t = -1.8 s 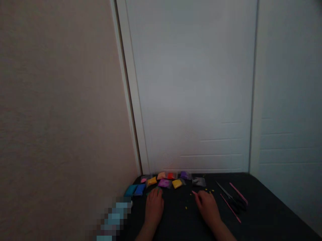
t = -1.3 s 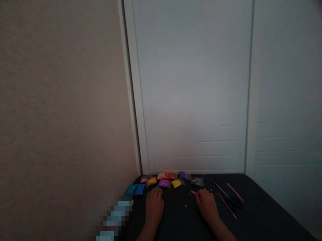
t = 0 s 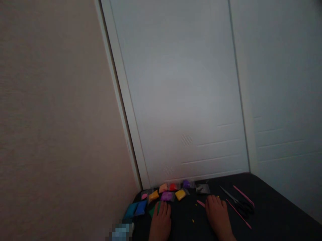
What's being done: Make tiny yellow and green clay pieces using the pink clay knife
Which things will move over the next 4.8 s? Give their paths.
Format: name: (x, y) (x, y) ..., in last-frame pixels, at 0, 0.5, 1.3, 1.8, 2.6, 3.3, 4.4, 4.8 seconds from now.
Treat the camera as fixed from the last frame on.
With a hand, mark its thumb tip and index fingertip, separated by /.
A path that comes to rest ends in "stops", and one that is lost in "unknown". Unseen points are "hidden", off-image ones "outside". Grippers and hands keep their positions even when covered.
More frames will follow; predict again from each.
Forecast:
left hand: (172, 218)/(171, 207) (171, 213)/(172, 202) (166, 212)/(167, 203) (168, 211)/(168, 202) (174, 200)/(174, 195) (175, 201)/(176, 196) (185, 212)/(189, 211) (186, 217)/(190, 215)
right hand: (210, 203)/(208, 205) (211, 203)/(212, 203) (209, 203)/(210, 204) (205, 210)/(203, 208) (204, 218)/(195, 212) (203, 217)/(195, 212) (204, 214)/(196, 208) (204, 212)/(198, 208)

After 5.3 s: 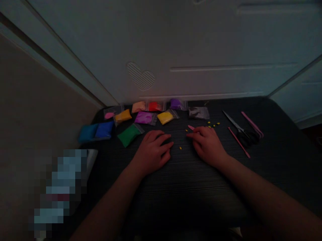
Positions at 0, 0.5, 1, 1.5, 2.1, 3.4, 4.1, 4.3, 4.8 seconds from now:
left hand: (169, 150)/(175, 144) (171, 149)/(176, 143) (170, 150)/(174, 144) (169, 151)/(173, 145) (170, 143)/(174, 137) (162, 135)/(167, 132) (163, 135)/(165, 133) (163, 135)/(165, 134) (162, 134)/(165, 131)
right hand: (194, 141)/(187, 135) (194, 141)/(187, 136) (193, 140)/(186, 136) (193, 140)/(186, 136) (193, 140)/(187, 135) (197, 137)/(191, 131) stops

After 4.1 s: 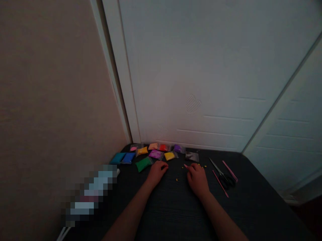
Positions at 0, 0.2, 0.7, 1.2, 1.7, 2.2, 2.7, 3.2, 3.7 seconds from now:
left hand: (167, 168)/(169, 167) (167, 168)/(169, 168) (167, 167)/(169, 166) (167, 167)/(169, 166) (167, 168)/(169, 167) (168, 168)/(170, 168) (170, 167)/(172, 166) (173, 171)/(173, 169) (173, 171)/(175, 167)

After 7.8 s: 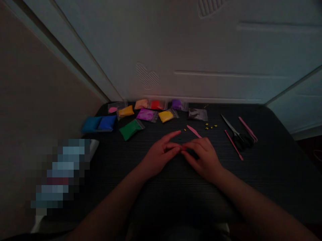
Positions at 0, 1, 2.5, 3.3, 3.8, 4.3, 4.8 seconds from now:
tiny green clay piece: hidden hidden hidden hidden hidden (216, 126) (215, 133)
left hand: (180, 149)/(180, 133) (177, 158)/(185, 134) (180, 156)/(181, 131) (216, 148)/(224, 141) unknown
right hand: (186, 154)/(184, 148) (187, 155)/(185, 148) (187, 154)/(185, 150) (225, 162)/(236, 156) unknown

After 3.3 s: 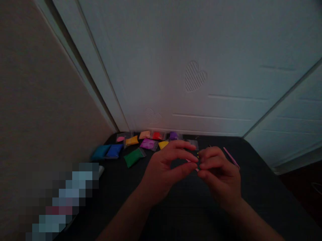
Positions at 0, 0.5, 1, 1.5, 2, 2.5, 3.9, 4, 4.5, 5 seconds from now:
left hand: (194, 167)/(196, 163) (187, 158)/(192, 155) (184, 157)/(190, 154) (183, 159)/(187, 157) (183, 162)/(187, 157) (184, 158)/(190, 154) (187, 161)/(194, 153) stops
right hand: (198, 175)/(202, 170) (193, 160)/(197, 157) (190, 161)/(193, 156) (199, 161)/(199, 149) (202, 164)/(199, 155) (202, 166)/(199, 154) (202, 169)/(195, 152) (204, 164)/(199, 149) (198, 165)/(195, 152) (199, 163)/(196, 153)

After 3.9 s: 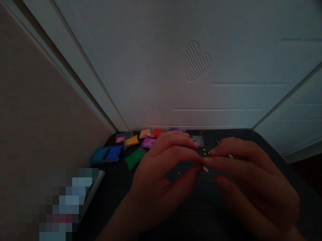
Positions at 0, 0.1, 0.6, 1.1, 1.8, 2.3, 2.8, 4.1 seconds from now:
left hand: (196, 171)/(206, 163) (197, 172)/(207, 164) (197, 171)/(206, 163) (196, 170)/(206, 163) (195, 167)/(203, 159) (192, 166)/(202, 159) (192, 165)/(200, 158) (193, 164)/(199, 158)
right hand: (218, 183)/(208, 164) (220, 177)/(214, 158) (211, 176)/(208, 163) (212, 172)/(209, 163) (214, 169)/(210, 157) (215, 168)/(211, 159) stops

